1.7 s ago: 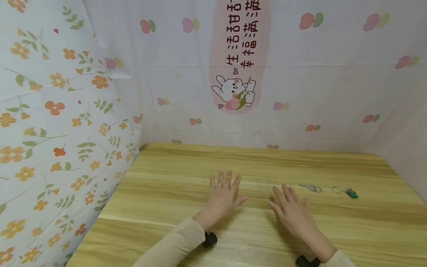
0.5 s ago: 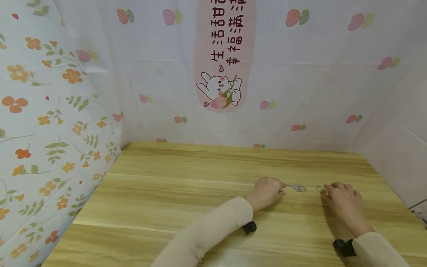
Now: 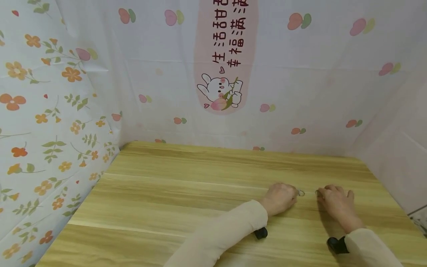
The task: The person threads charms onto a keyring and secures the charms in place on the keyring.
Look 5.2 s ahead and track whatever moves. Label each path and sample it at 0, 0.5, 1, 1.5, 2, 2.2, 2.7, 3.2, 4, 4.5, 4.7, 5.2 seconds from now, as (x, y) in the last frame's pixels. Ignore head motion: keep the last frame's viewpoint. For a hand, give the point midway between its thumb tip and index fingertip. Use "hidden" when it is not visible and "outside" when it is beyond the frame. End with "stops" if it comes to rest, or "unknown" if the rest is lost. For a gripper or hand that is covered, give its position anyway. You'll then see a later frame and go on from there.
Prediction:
silver key with small ring: (298, 192) hidden hidden hidden (289, 199) (283, 200) (265, 206) (257, 211) (253, 212) stops
teal charm with keyring: (317, 192) hidden hidden hidden (303, 208) (285, 213) (261, 215) (256, 221) (250, 221) stops
left hand: (298, 201) (305, 200) (301, 203) (299, 202) (293, 199) (286, 200) (269, 203) (262, 206) (258, 207) stops
right hand: (322, 196) (321, 197) (323, 203) (319, 199) (304, 198) (298, 199) (277, 203) (269, 210) (265, 210) (261, 210) stops

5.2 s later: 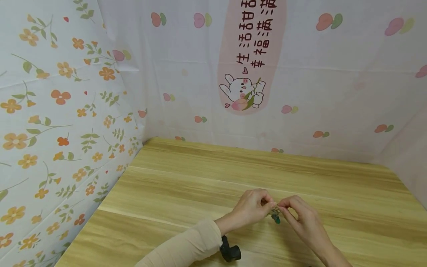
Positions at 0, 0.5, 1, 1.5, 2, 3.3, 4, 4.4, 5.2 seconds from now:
teal charm with keyring: (277, 217) (274, 219) (274, 221) (273, 220) (271, 219) (276, 208) (277, 210) (276, 211) (286, 228)

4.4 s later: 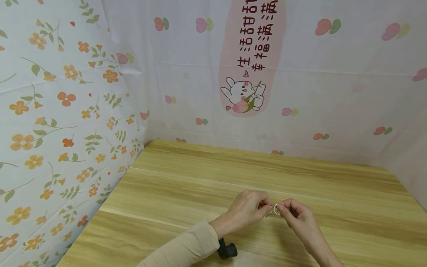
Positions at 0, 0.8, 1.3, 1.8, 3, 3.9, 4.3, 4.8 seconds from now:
teal charm with keyring: (277, 210) (287, 226) (281, 222) (284, 225) (286, 226) (285, 225) stops

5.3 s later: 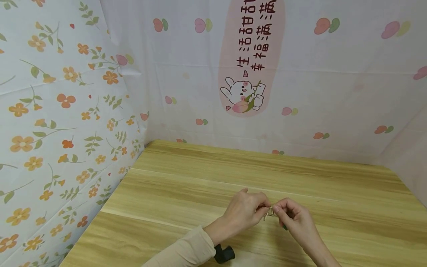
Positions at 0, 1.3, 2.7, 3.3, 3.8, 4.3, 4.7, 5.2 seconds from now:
silver key with small ring: (267, 214) (266, 218) (265, 214) (265, 218) (265, 214) (266, 213) (261, 214) (254, 220)
left hand: (272, 209) (270, 211) (267, 208) (269, 212) (269, 209) (270, 209) (267, 207) (256, 219)
right hand: (277, 211) (274, 212) (274, 210) (274, 212) (276, 211) (274, 210) (275, 217) (276, 226)

